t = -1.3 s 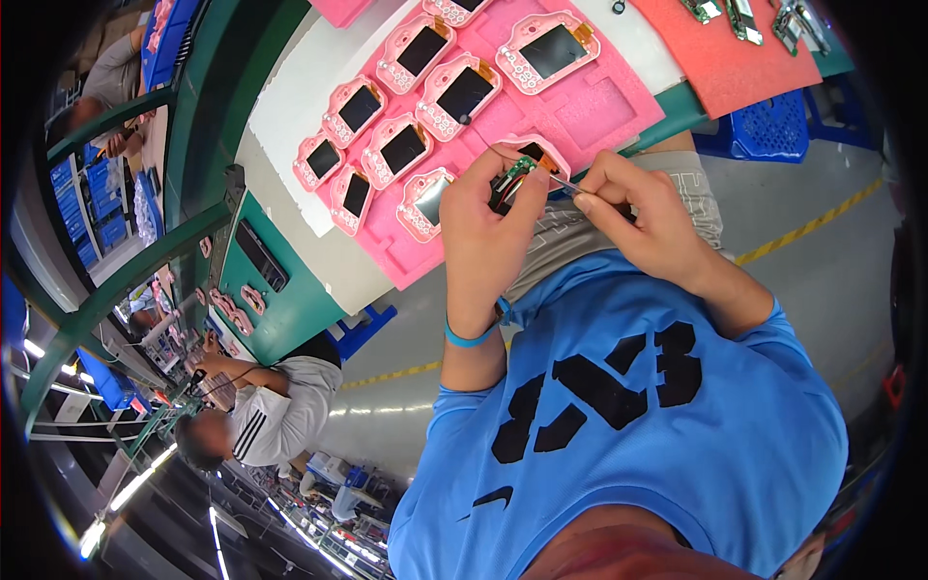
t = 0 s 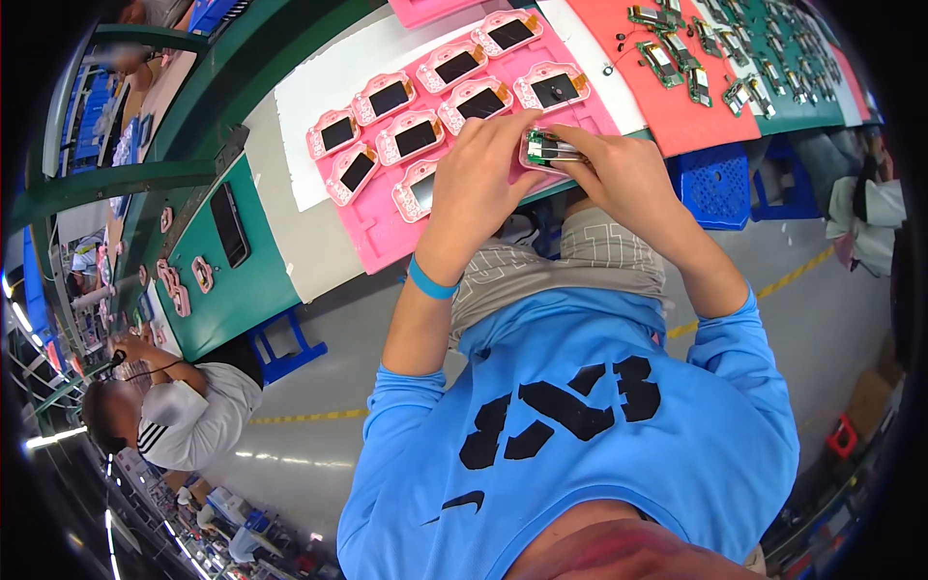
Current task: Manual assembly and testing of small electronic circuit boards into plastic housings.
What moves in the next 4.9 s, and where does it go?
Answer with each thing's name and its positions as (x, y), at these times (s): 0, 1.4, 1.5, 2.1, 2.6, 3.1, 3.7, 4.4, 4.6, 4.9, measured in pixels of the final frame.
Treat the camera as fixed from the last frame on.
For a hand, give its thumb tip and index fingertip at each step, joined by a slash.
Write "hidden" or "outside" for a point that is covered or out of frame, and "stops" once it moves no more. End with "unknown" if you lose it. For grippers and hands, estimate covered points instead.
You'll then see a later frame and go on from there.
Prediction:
metal tweezers: (568, 148) (624, 124) hidden hidden hidden (703, 141) hidden hidden hidden (638, 154)
pink housing with screen: (551, 151) (281, 46) (266, 82) stops
green circuit board with battery: (551, 149) (278, 50) (260, 84) stops
green circuit board with battery: (660, 64) (660, 64) (660, 64) (660, 64) (642, 79) (607, 164) (581, 195) (576, 224) (572, 232) (550, 136)
green circuit board with battery: (679, 51) (679, 51) (679, 51) (679, 51) (669, 89) (637, 132) (660, 128) (647, 115) stops
left hand: (537, 177)/(536, 114) (276, 82)/(260, 74) (285, 72)/(267, 61) (573, 256)/(578, 244) (636, 189)/(647, 172) (612, 150)/(628, 145) (594, 189)/(608, 188) (586, 222)/(589, 237) (576, 230)/(579, 239) (566, 151)/(539, 140)
right hand: (574, 164)/(560, 135) (609, 139)/(603, 117) (605, 117)/(598, 86) (615, 113)/(611, 69) (650, 106)/(661, 88) (653, 153)/(650, 142) (671, 132)/(663, 132) (646, 114)/(658, 113) (664, 110)/(668, 111) (649, 164)/(632, 176)

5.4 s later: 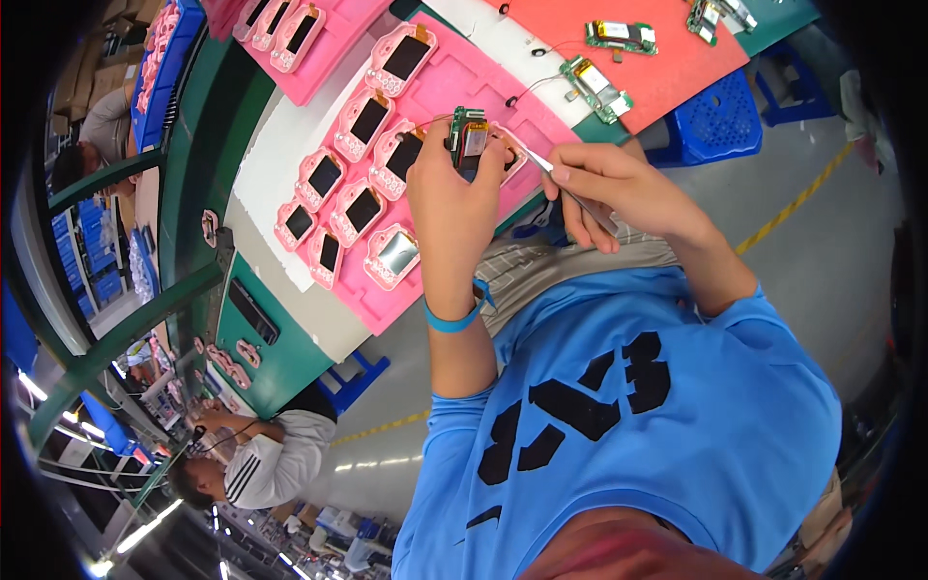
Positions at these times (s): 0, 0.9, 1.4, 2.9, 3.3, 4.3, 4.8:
metal tweezers: (557, 174) (558, 197) (550, 197) (546, 202) (547, 208) (549, 201) (549, 199)
pink housing with screen: (500, 154) (499, 159) (502, 160) (496, 181) stops
green circuit board with battery: (468, 141) (460, 147) (463, 150) (482, 201) stops
left hand: (498, 143)/(481, 128) (489, 150)/(473, 133) (494, 153)/(478, 135) (494, 199)/(496, 185) (499, 199)/(501, 190) (500, 202)/(504, 192) unknown
right hand: (559, 170)/(559, 201) (542, 178)/(554, 209) (536, 183)/(545, 213) (548, 212)/(535, 213) (550, 216)/(538, 212) stops

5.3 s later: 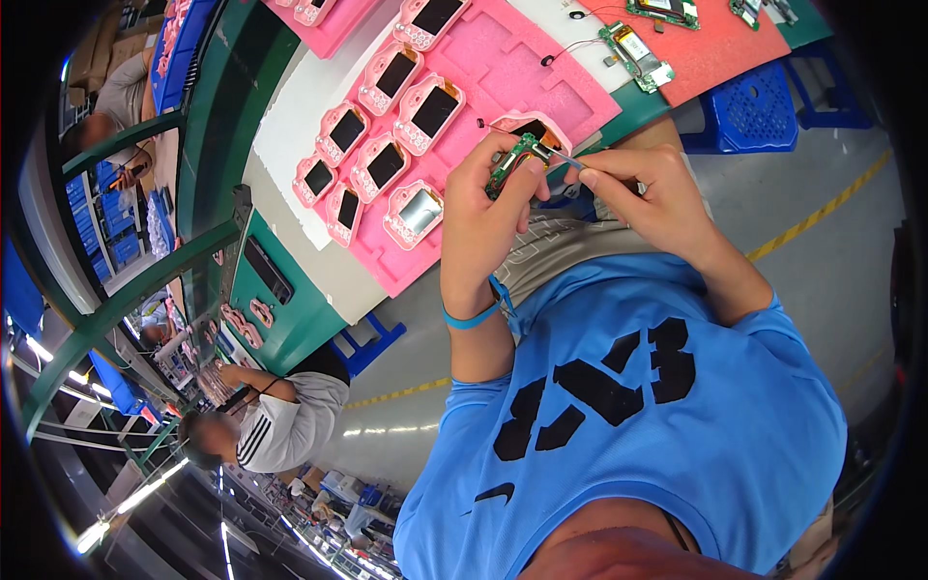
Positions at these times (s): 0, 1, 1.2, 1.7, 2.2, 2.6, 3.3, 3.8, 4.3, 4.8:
metal tweezers: (584, 168) (639, 139) (549, 142) (545, 118) (549, 98) (575, 106) (617, 121) (661, 38) (587, 253) (549, 214)
pink housing with screen: (532, 141) (550, 134) (542, 137) (532, 134) (532, 124) (530, 131) (273, 62) (233, 131) stops
green circuit board with battery: (513, 164) (530, 160) (535, 162) (529, 139) (529, 126) (530, 131) (273, 62) (233, 131) stops
green circuit board with battery: (637, 58) (637, 58) (637, 58) (637, 58) (637, 58) (637, 58) (637, 58) (640, 51) (551, 267) (398, 278)
left hand: (533, 164)/(535, 153) (502, 104)/(533, 110) (504, 93)/(537, 96) (532, 156)/(490, 103) (543, 148)/(490, 101) (527, 156)/(469, 115) (271, 78)/(258, 77) (347, 221)/(335, 174) (543, 226)/(561, 206) (381, 261)/(405, 257)
right hand: (591, 176)/(576, 178) (630, 163)/(610, 143) (577, 149)/(548, 124) (558, 136)/(543, 113) (557, 120)/(545, 100) (645, 98)/(638, 87) (594, 131)/(592, 116) (649, 57)/(659, 34) (575, 267)/(576, 260) (558, 207)/(533, 210)

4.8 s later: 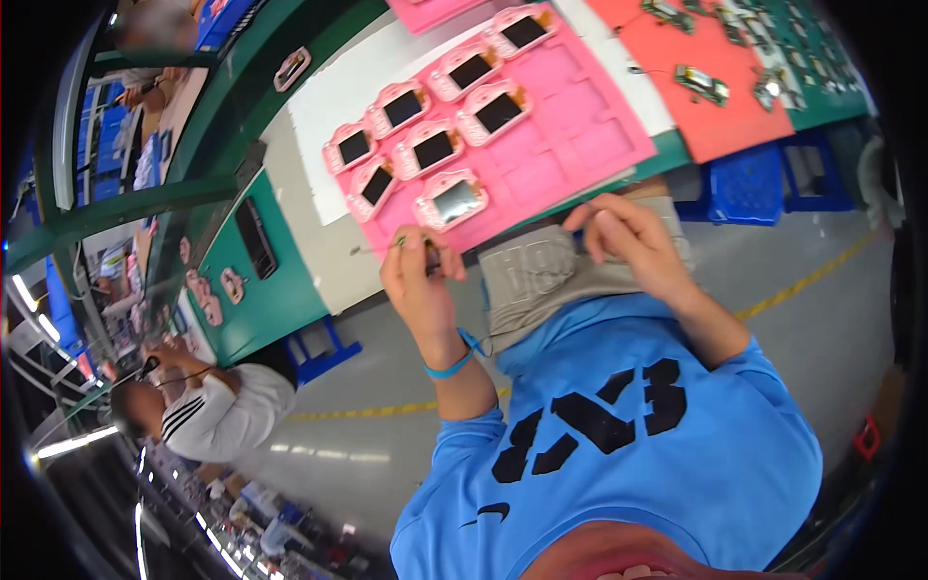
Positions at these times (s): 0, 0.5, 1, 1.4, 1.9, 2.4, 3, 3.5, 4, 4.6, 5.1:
metal tweezers: (583, 228) (593, 175) (613, 176) (619, 206) (618, 219) (622, 228) (619, 228) (609, 221) (610, 223) stops
green circuit board with battery: (425, 255) (446, 189) (529, 167) (556, 154) (550, 157) (552, 158) (551, 156) (552, 197) (556, 192) (559, 190) (564, 194)
pink housing with screen: (452, 200) (467, 189) (556, 179) (579, 174) (578, 175) (581, 177) (581, 175) (565, 185) (568, 184) (571, 185) (573, 190)
left hand: (408, 236)/(432, 239) (469, 187)/(463, 193) (548, 174)/(537, 160) (573, 171)/(561, 154) (569, 171)/(557, 152) (572, 170)/(560, 151) (572, 169)/(560, 150) (567, 219)/(565, 201) (568, 206)/(569, 194) (575, 206)/(577, 200) (575, 209)/(577, 203)
right hand: (593, 222)/(568, 221) (580, 180)/(565, 183) (625, 172)/(604, 165) (618, 208)/(607, 232) (612, 217)/(610, 243) (617, 219)/(614, 246) (606, 216)/(607, 242) (609, 229)/(603, 245) (611, 228)/(599, 227) (612, 237)/(600, 236) (614, 237)/(602, 236)

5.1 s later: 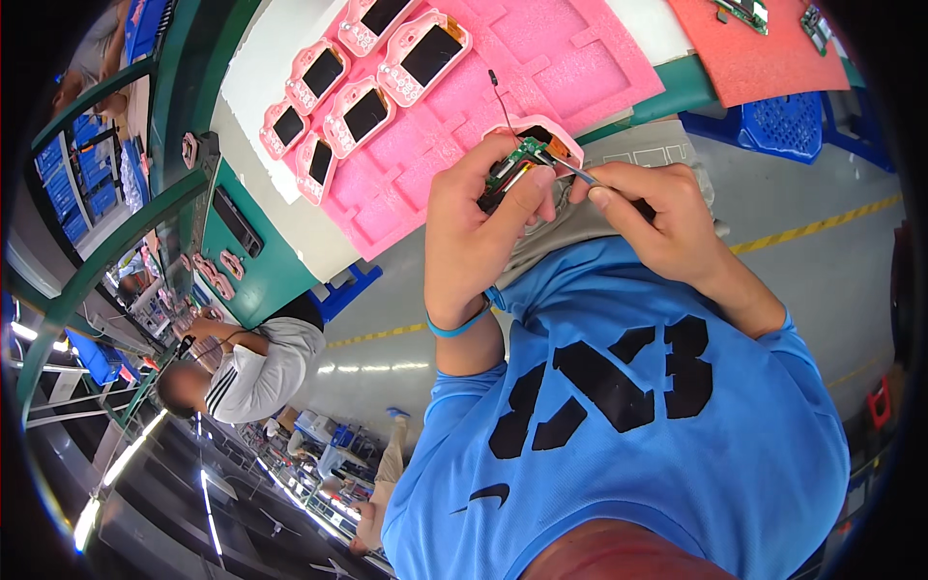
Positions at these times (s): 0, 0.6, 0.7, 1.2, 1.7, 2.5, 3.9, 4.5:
metal tweezers: (602, 186) (604, 181) (605, 180) (609, 180) (602, 177) (596, 181) (573, 105) hidden
green circuit board with battery: (516, 170) (520, 171) (521, 170) (522, 172) (524, 169) (523, 174) (547, 125) (524, 131)
pink housing with screen: (539, 148) (543, 152) (544, 151) (544, 153) (545, 146) (545, 154) (548, 122) (525, 128)
left hand: (543, 174)/(547, 161) (547, 177)/(550, 166) (548, 178)/(551, 167) (548, 177)/(551, 162) (549, 173)/(552, 158) (550, 178)/(554, 170) (555, 149)/(498, 98) (529, 184)/(465, 134)
right hand: (601, 198)/(585, 197) (613, 193)/(596, 196) (613, 193)/(600, 195) (617, 195)/(598, 193) (612, 195)/(594, 183) (610, 197)/(589, 186) (586, 126)/(549, 96) (671, 68)/(644, 40)

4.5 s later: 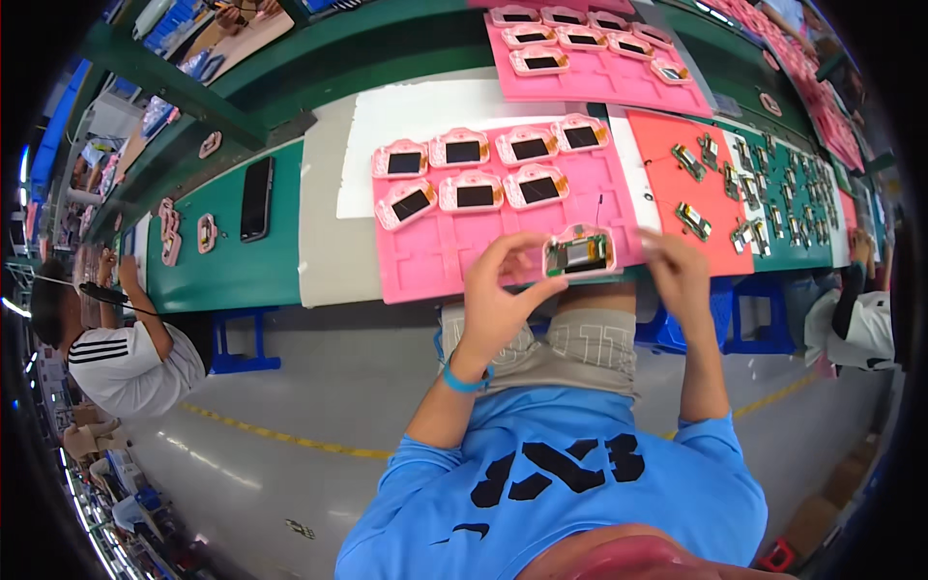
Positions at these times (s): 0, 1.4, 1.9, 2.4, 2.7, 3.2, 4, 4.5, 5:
metal tweezers: hidden hidden hidden (635, 173) (624, 220) (595, 192) (632, 233) (628, 275) (606, 298)
green circuit board with battery: (579, 254) (345, 88) stops
pink housing with screen: (580, 252) (345, 88) stops
green circuit board with battery: (693, 220) hidden (586, 197) (550, 213) (556, 232) (517, 216) (555, 228) (582, 210) (567, 226)
pink housing with screen: (536, 187) (536, 187) (536, 187) (536, 187) (536, 187) (536, 187) (571, 243) (575, 242) (571, 256)
left hand: (557, 291)/(539, 243) (450, 63)/(455, 59) (581, 233)/(578, 220) (564, 211)/(566, 225) (569, 238)/(565, 254) (520, 220)/(518, 242) (569, 245)/(551, 234) (592, 233)/(574, 221) (573, 243)/(572, 229)
right hand: (648, 257)/(640, 238) (693, 195)/(694, 187) (622, 167)/(609, 162) (617, 180)/(605, 188) (597, 240)/(595, 246) (580, 219)/(567, 199) (635, 245)/(631, 229) (630, 266)/(616, 277) (602, 277)/(594, 299)

